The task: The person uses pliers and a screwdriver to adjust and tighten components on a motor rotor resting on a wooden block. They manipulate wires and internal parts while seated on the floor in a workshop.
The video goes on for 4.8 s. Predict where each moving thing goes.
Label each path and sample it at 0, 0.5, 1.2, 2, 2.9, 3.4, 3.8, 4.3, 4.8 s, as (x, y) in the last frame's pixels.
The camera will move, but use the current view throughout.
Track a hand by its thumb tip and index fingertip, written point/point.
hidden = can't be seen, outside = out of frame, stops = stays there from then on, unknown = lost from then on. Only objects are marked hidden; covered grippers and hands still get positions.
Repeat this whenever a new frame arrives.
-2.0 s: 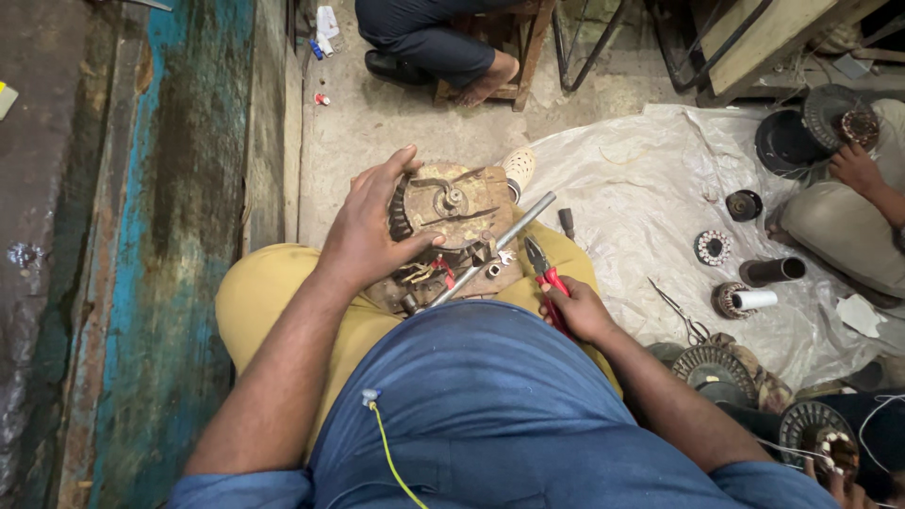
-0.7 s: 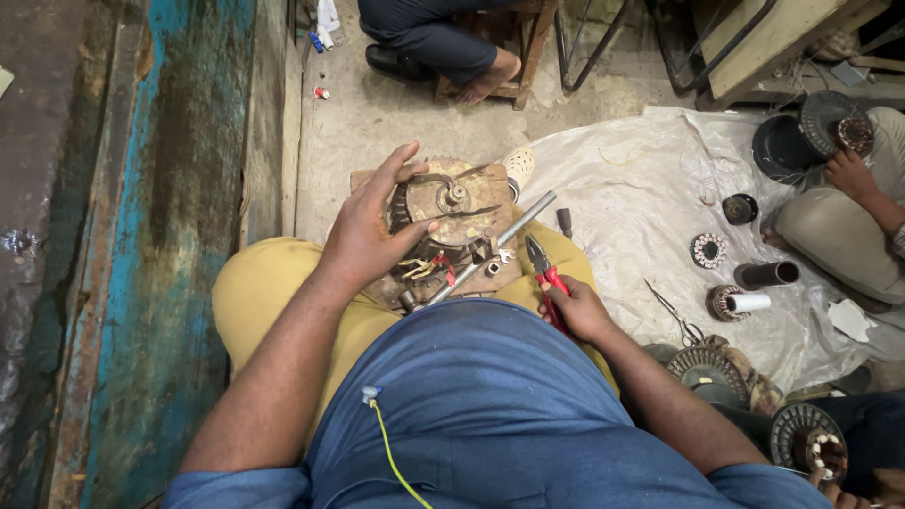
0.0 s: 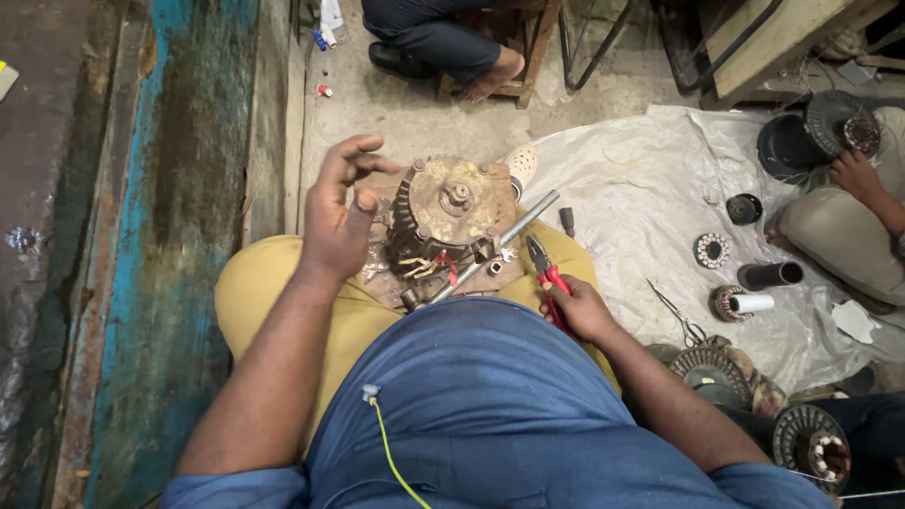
red-handled pliers: (549, 279) (550, 278) (551, 279) (550, 277) (485, 210) (446, 169) (499, 207) stops
green-handled screwdriver: hidden hidden hidden hidden hidden hidden hidden (539, 260) (593, 272)
round metal motor rotor disc with vanes: (455, 199) (455, 199) (456, 199) (461, 202) (470, 220) (470, 220) (470, 220) (461, 203) (458, 197)
left hand: (375, 200)/(373, 144) (396, 213)/(402, 153) (405, 214)/(412, 155) (336, 181)/(364, 165) (310, 187)/(332, 186) (320, 190)/(345, 192) (323, 188)/(342, 188) (404, 186)/(403, 152) (425, 198)/(431, 164)
right hand: (544, 281)/(537, 284) (544, 280)/(537, 282) (546, 281)/(539, 284) (545, 280)/(538, 284) (493, 224)/(499, 198) (472, 214)/(478, 191) (465, 228)/(463, 217) (557, 268)/(547, 266) (619, 307)/(611, 285)

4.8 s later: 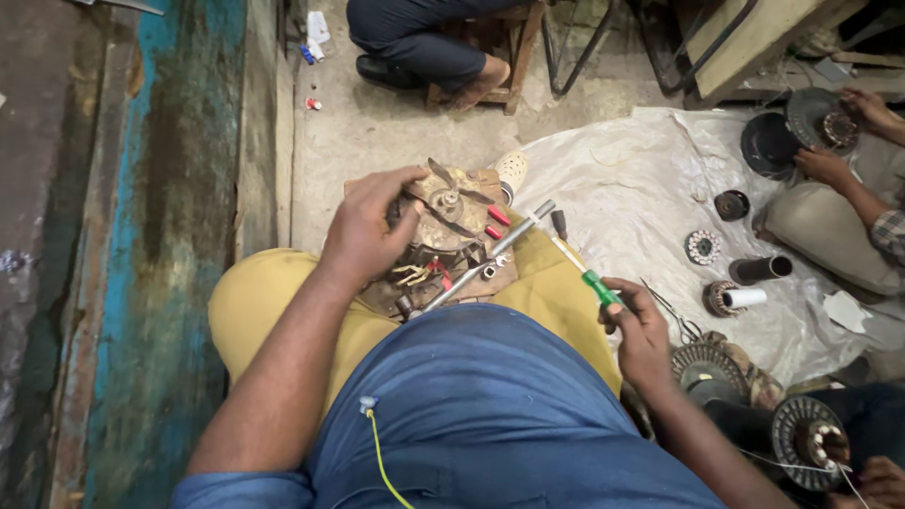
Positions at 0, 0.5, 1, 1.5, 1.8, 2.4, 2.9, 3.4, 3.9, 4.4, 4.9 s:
green-handled screwdriver: (585, 274) (541, 262) (525, 276) (527, 278) (525, 280) (526, 272) (510, 273) (510, 273) (509, 276) (509, 264) (578, 252)
round metal motor rotor disc with vanes: (448, 205) (441, 208) (440, 220) (443, 222) (439, 222) (440, 221) (447, 223) (448, 226) (446, 224) (449, 213) (452, 207)
left hand: (416, 207)/(420, 173) (445, 242)/(431, 142) (445, 247)/(442, 163) (445, 248)/(443, 167) (444, 247)/(441, 169) (448, 251)/(439, 159) (455, 252)/(441, 158) (458, 256)/(442, 151) (456, 255)/(437, 144) (396, 175)/(415, 128) (326, 157)/(360, 162)
right hand: (612, 308)/(603, 286) (575, 296)/(570, 271) (563, 305)/(556, 283) (565, 307)/(559, 286) (564, 311)/(557, 290) (552, 301)/(552, 276) (539, 305)/(515, 275) (538, 299)/(518, 278) (538, 298)/(518, 281) (537, 287)/(519, 266) (598, 272)/(581, 257)

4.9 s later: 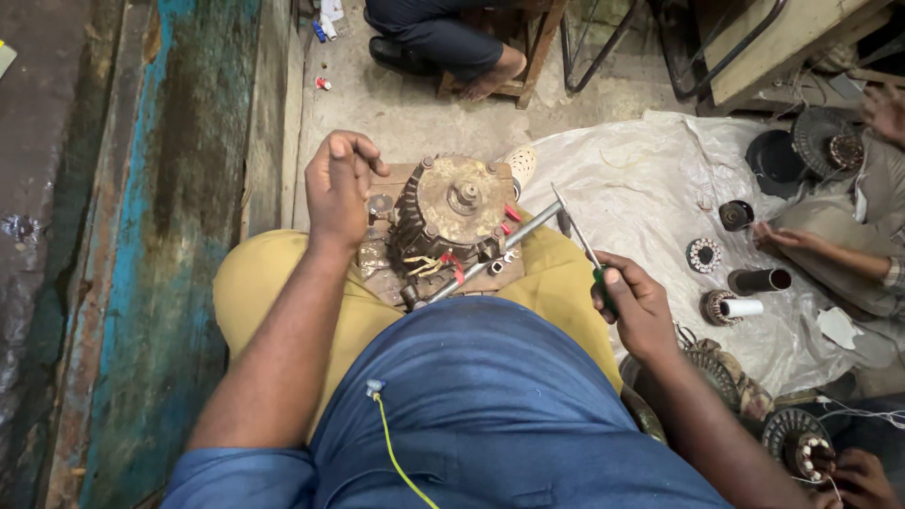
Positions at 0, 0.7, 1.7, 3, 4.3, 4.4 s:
green-handled screwdriver: (588, 253) (568, 256) (563, 262) (519, 271) stops
left hand: (343, 140)/(376, 147) (407, 191)/(426, 136) (469, 225)/(449, 149) (438, 216)/(459, 170) (438, 207)/(458, 166) (438, 207)/(458, 166)
right hand: (607, 274)/(591, 258) (590, 282)/(575, 266) (581, 285)/(569, 268) (534, 292)/(523, 270) stops

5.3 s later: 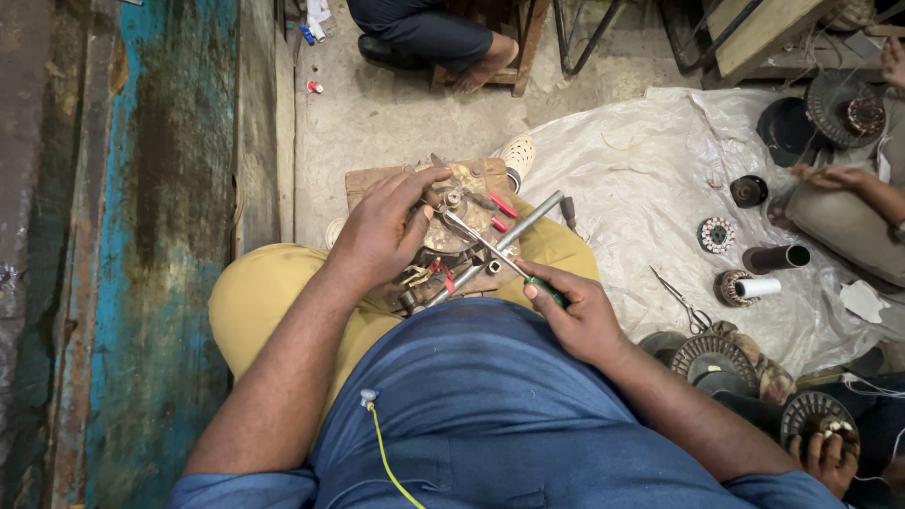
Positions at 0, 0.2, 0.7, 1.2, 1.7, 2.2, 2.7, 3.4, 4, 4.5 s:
green-handled screwdriver: (516, 269) (516, 269) (516, 270) (514, 270) (514, 270) (506, 271) (498, 278) (506, 273) (502, 266) (509, 261)
left hand: (425, 214)/(444, 170) (425, 214)/(445, 172) (424, 214)/(443, 172) (424, 215)/(440, 172) (430, 211)/(440, 171) (419, 210)/(433, 164) (418, 214)/(439, 173) (442, 231)/(450, 176) (439, 229)/(449, 178) (441, 223)/(447, 173)
right hand: (528, 292)/(521, 267) (529, 291)/(523, 265) (528, 291)/(523, 266) (526, 292)/(522, 264) (524, 293)/(517, 261) (516, 288)/(507, 260) (510, 296)/(494, 266) (521, 299)/(507, 270) (518, 299)/(505, 266) (529, 292)/(517, 258)

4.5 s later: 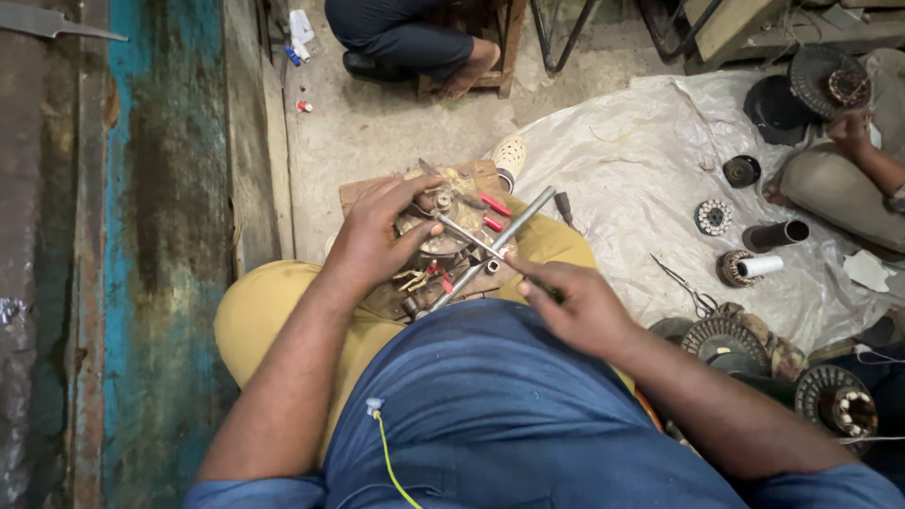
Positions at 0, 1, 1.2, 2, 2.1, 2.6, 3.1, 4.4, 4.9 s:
right hand: (527, 288)/(512, 256) (544, 282)/(516, 268) (542, 281)/(514, 269) (531, 290)/(516, 259) (534, 282)/(516, 255) (521, 285)/(498, 255) (543, 279)/(519, 263) (536, 283)/(509, 270) (536, 278)/(510, 270)

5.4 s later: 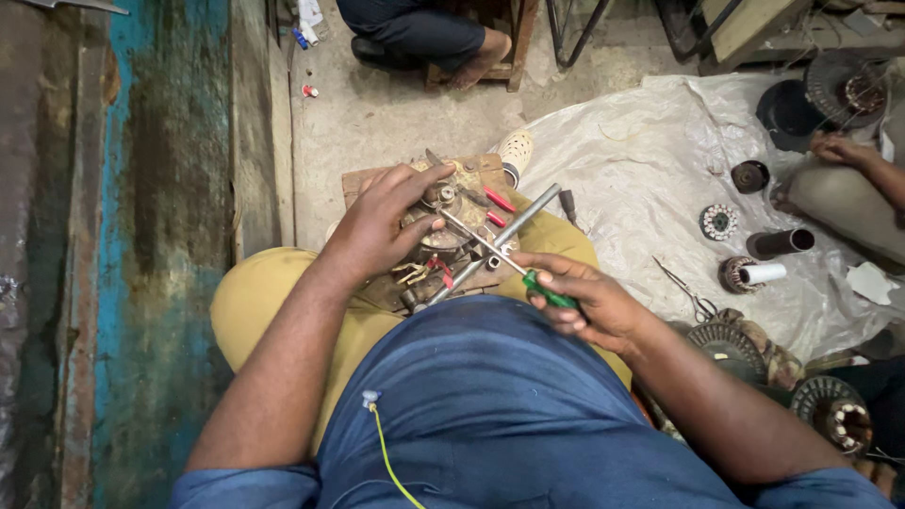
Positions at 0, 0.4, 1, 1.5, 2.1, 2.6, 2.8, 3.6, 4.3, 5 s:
green-handled screwdriver: (516, 269) (502, 252) (519, 264) (518, 264) (521, 274) (507, 266) (528, 264) (545, 257) (511, 274) (509, 286)
left hand: (440, 227)/(450, 165) (440, 226)/(451, 165) (442, 226)/(449, 167) (443, 227)/(449, 166) (443, 227)/(451, 166) (436, 228)/(445, 168) (435, 224)/(436, 151) (412, 231)/(405, 181) (420, 232)/(435, 174) (430, 237)/(438, 182)
right hand: (537, 276)/(512, 257) (526, 287)/(509, 250) (529, 279)/(526, 253) (529, 277)/(527, 259) (532, 281)/(515, 266) (520, 294)/(508, 274) (533, 292)/(531, 260) (555, 292)/(555, 261) (533, 294)/(514, 267) (533, 289)/(504, 280)

